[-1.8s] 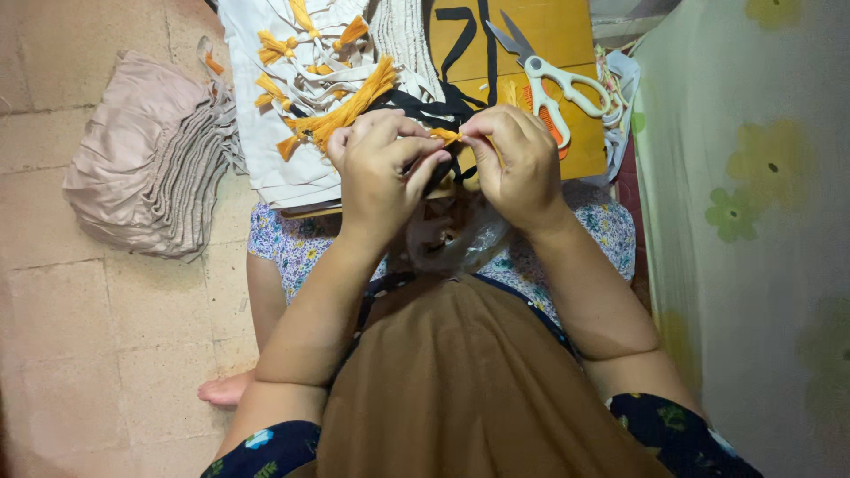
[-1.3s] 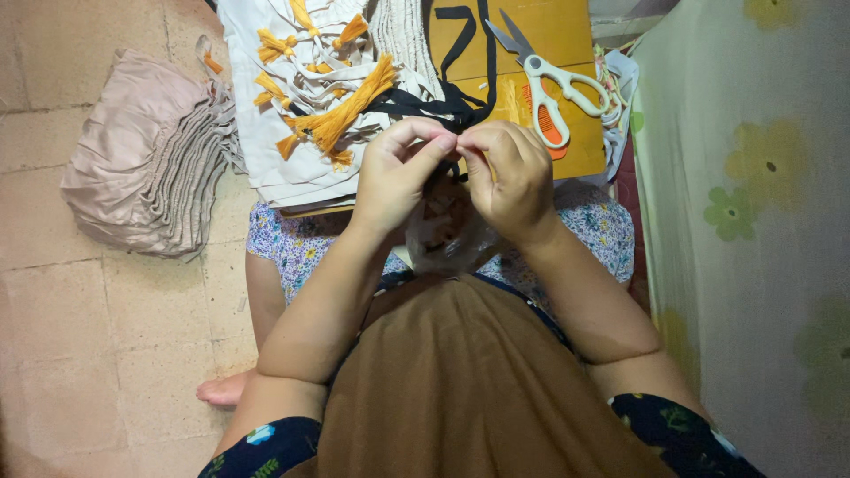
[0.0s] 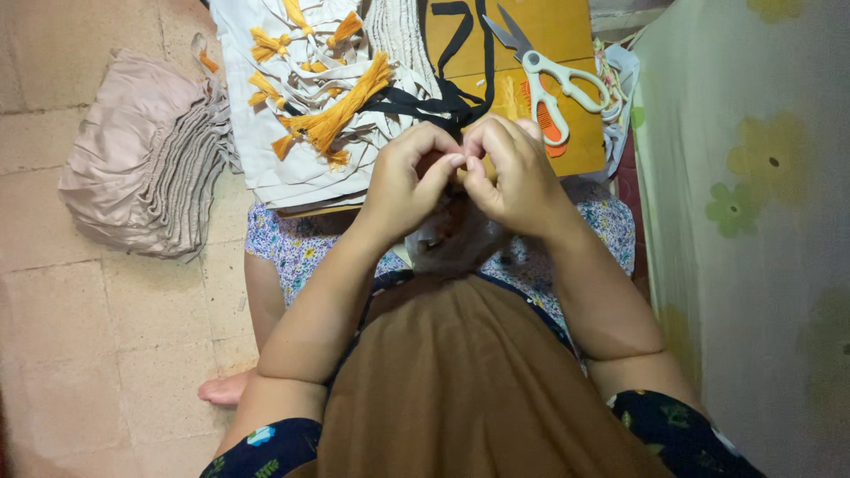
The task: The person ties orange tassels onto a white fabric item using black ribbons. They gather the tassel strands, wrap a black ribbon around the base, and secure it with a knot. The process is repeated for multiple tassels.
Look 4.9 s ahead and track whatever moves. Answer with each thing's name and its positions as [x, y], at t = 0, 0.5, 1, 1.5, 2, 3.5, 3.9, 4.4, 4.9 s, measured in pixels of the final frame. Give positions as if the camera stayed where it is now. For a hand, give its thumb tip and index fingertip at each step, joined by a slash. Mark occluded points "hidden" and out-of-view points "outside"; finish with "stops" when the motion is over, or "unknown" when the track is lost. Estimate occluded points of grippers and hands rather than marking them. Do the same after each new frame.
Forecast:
orange tassel: [460, 162] [454, 160] [449, 165] [441, 160] [450, 142] [456, 141] [452, 154] [448, 169] [441, 145]
left hand: [463, 153]/[461, 154] [452, 142]/[457, 141] [455, 151]/[452, 156] [445, 146]/[450, 147] [443, 148]/[437, 158] [451, 148]/[454, 151] [460, 157]/[460, 160] [447, 154]/[449, 159] [435, 148]/[437, 151]
right hand: [464, 158]/[475, 160] [466, 148]/[465, 147] [503, 114]/[507, 114] [506, 105]/[507, 106] [475, 129]/[470, 131] [460, 151]/[469, 151] [468, 154]/[470, 161] [452, 156]/[458, 161] [448, 155]/[458, 157]

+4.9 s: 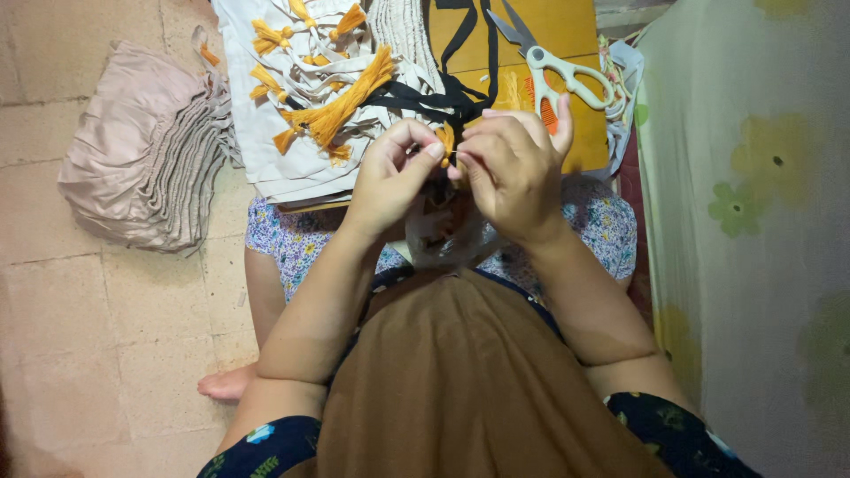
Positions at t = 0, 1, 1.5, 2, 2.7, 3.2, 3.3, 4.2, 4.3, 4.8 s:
orange tassel: [445, 142] [428, 113] [504, 110] stops
orange tassel strand bundle: [511, 90] hidden hidden [523, 93] [494, 89] [480, 111] [462, 105] [455, 115] [455, 116] [445, 120]
left hand: [439, 145]/[441, 148] [430, 127]/[428, 135] [448, 137]/[444, 118] [457, 149]/[456, 134] [475, 120]/[488, 123] [465, 130]/[476, 147] [454, 123]/[469, 139] [463, 120]/[466, 125] [459, 120]/[464, 122] [465, 126]/[464, 128]
right hand: [452, 152]/[462, 154] [470, 122]/[472, 93] [502, 83]/[507, 60] [518, 113]/[525, 113] [484, 85]/[509, 58] [497, 76]/[524, 52] [505, 89]/[510, 71] [474, 115]/[473, 121] stops

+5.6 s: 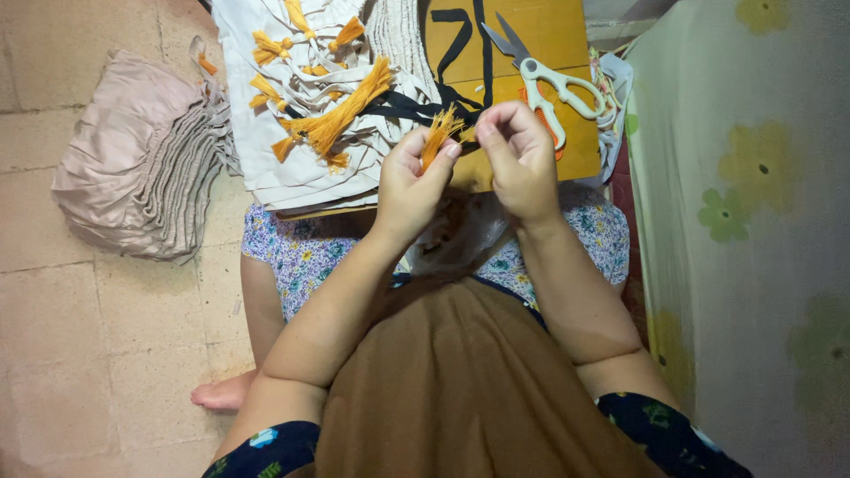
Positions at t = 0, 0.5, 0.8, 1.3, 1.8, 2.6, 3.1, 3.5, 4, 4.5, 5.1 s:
orange tassel strand bundle: [437, 135] [406, 135] [418, 135] [438, 140] [425, 132] [464, 158] [468, 152] [467, 154] [470, 149] [459, 154] [452, 166]
left hand: [454, 145]/[454, 145] [424, 140]/[423, 144] [435, 142]/[433, 143] [453, 146]/[453, 148] [439, 140]/[430, 155] [457, 166]/[462, 174] [463, 162]/[476, 179] [443, 175]/[470, 179] [458, 162]/[466, 172] [450, 158]/[459, 175] [440, 188]/[467, 175]
right hand: [481, 121]/[481, 128] [528, 132]/[525, 137] [530, 119]/[522, 123] [456, 142]/[459, 141] [519, 141]/[516, 149] [470, 114]/[462, 122] [478, 110]/[475, 124] [483, 110]/[482, 127] [483, 105]/[487, 122] [456, 149]/[441, 126] [469, 126]/[453, 120]

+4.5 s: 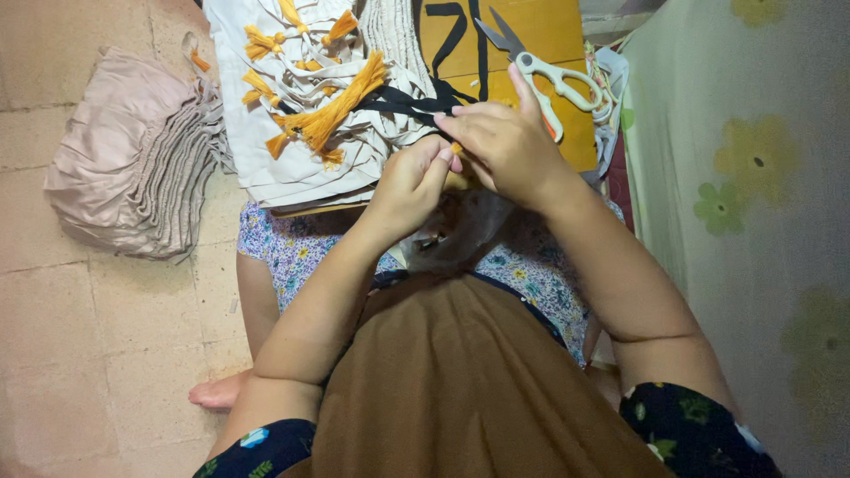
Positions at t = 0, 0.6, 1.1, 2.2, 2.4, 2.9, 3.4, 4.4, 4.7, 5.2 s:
orange tassel strand bundle: [456, 149] [448, 161] [466, 131] [452, 137] [451, 133] [456, 141] [461, 143] hidden hidden [464, 153]
left hand: [446, 153]/[456, 170] [437, 183]/[464, 170] [443, 147]/[453, 169] [442, 147]/[448, 103] [450, 138]/[478, 149] [457, 148]/[463, 167] [461, 150]/[462, 166] [420, 153]/[403, 139] [412, 139]/[409, 142] [468, 163]/[461, 161]
right hand: [452, 144]/[437, 121] [466, 121]/[449, 114] [496, 119]/[487, 88] [448, 133]/[440, 120] [448, 125]/[443, 108] [453, 139]/[450, 126] [466, 133]/[453, 129] [519, 101]/[517, 99] [536, 95]/[534, 91] [467, 144]/[461, 142]

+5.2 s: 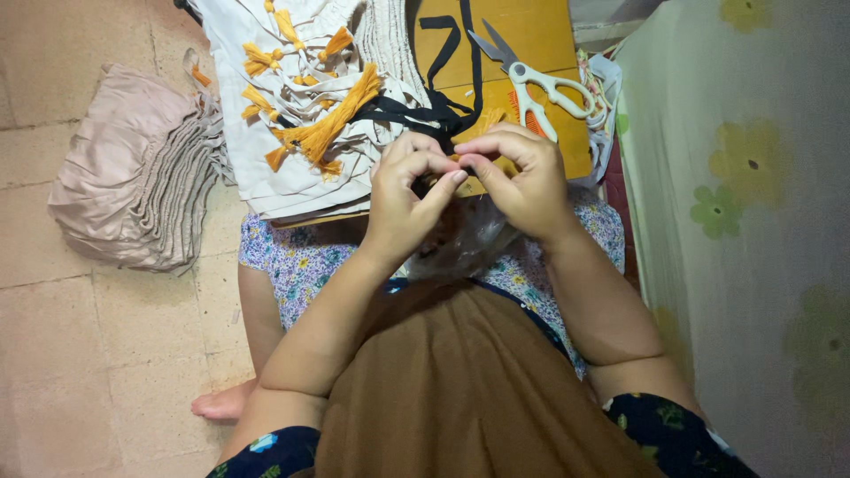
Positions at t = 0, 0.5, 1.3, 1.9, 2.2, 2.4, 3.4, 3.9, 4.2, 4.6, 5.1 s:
orange tassel strand bundle: [458, 162] [461, 162] [466, 168] [474, 162] [469, 173] [463, 170] [459, 165] [456, 163] [445, 159] [440, 158] [474, 178]
left hand: [463, 172]/[457, 170] [459, 169]/[447, 173] [463, 172]/[461, 171] [468, 177]/[471, 169] [463, 175]/[466, 170] [461, 173]/[463, 165] [458, 175]/[467, 184] [451, 169]/[447, 181] [440, 162]/[445, 171] [438, 161]/[443, 168] [471, 181]/[477, 167]
right hand: [461, 154]/[455, 151] [503, 139]/[455, 157] [474, 172]/[474, 156] [480, 165]/[484, 154] [470, 175]/[463, 155] [469, 170]/[462, 167] [465, 182]/[455, 168] [487, 141]/[486, 142] [481, 181]/[484, 179] [487, 204]/[483, 188] [487, 129]/[489, 128]

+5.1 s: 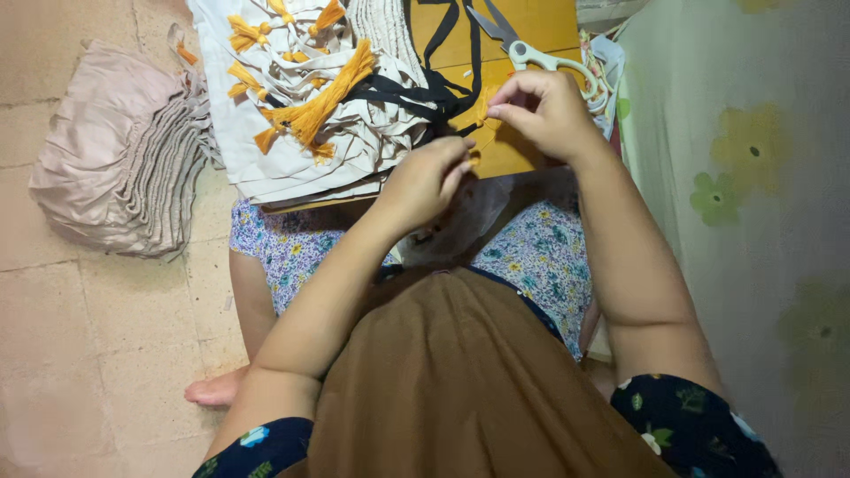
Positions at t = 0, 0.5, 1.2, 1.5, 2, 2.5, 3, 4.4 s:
orange tassel strand bundle: [473, 161] [475, 175] [472, 146] [475, 155] [463, 132] [448, 129] [465, 157] [452, 142]
left hand: [470, 164]/[476, 149] [465, 183]/[476, 162] [469, 145]/[463, 162] [470, 156]/[463, 171] [451, 150]/[455, 145] [436, 127]/[445, 138] [461, 160]/[467, 175] [441, 141]/[450, 153]
right hand: [487, 110]/[490, 109] [511, 25]/[518, 21] [465, 123]/[477, 112] [455, 111]/[468, 98] [439, 137]/[443, 131] [449, 144]/[452, 129] [451, 131]/[451, 126] [475, 135]/[470, 132]

